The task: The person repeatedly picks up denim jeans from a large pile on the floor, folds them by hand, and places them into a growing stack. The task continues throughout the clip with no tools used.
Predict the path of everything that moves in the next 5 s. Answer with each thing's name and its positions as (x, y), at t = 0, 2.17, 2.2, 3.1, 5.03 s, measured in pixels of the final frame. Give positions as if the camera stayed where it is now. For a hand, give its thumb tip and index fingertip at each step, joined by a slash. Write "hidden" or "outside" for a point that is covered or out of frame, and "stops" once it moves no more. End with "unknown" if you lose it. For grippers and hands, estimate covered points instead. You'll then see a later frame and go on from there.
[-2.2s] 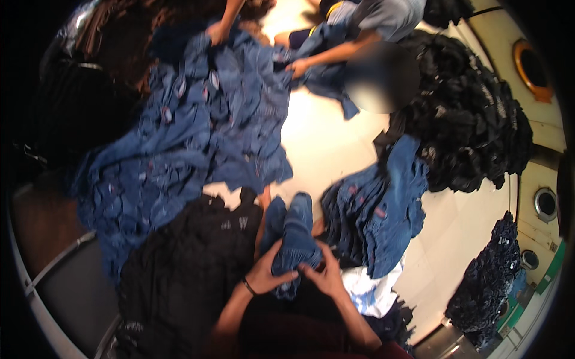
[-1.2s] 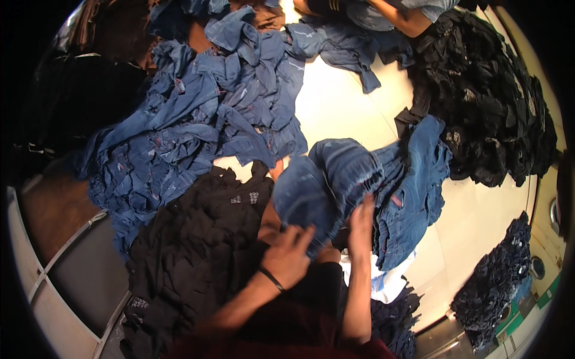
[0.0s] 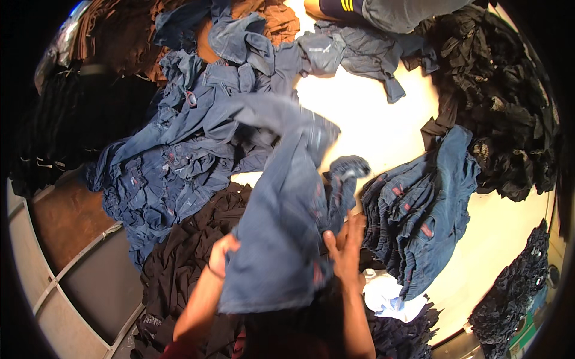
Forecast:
blue jeans with elastic waistband: (342, 190) (331, 178) (331, 178) (321, 195) (434, 215)
blue jeans with red pocket trim: (280, 220) (456, 220) (456, 220) (456, 220) hidden
left hand: (240, 235)/(254, 233) (318, 231)/(306, 212) (316, 222)/(301, 207) (304, 208)/(305, 175) (407, 229)/(405, 207)
right hand: (325, 233)/(350, 214) (387, 302)/(392, 298) (384, 301)/(389, 297) (313, 258)/(319, 241) (422, 267)/(430, 263)

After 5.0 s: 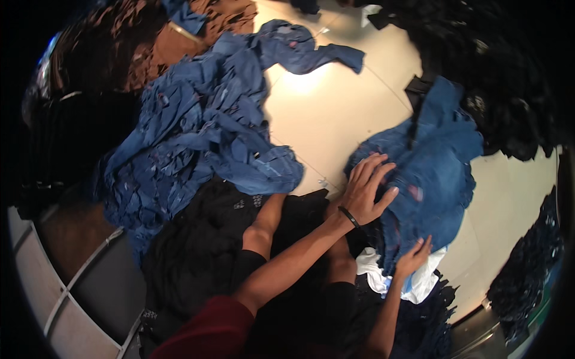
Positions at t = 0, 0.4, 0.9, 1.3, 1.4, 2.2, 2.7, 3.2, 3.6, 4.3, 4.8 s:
blue jeans with elastic waistband: (428, 178) (439, 180) (439, 180) (439, 180) (439, 180) (439, 180) hidden hidden hidden hidden hidden
faded blue jeans with red pocket trim: (261, 163) (252, 161) (268, 209) (257, 222) (243, 211) hidden (450, 216) (426, 187) stops
left hand: (388, 194)/(383, 168) (271, 184)/(268, 183) (282, 295)/(279, 284) (230, 198)/(231, 184) (190, 189)/(185, 192) unknown
right hand: (419, 240)/(429, 235) (431, 253)/(442, 250) (292, 232)/(303, 218) (254, 287)/(243, 267) (274, 279)/(272, 259) unknown

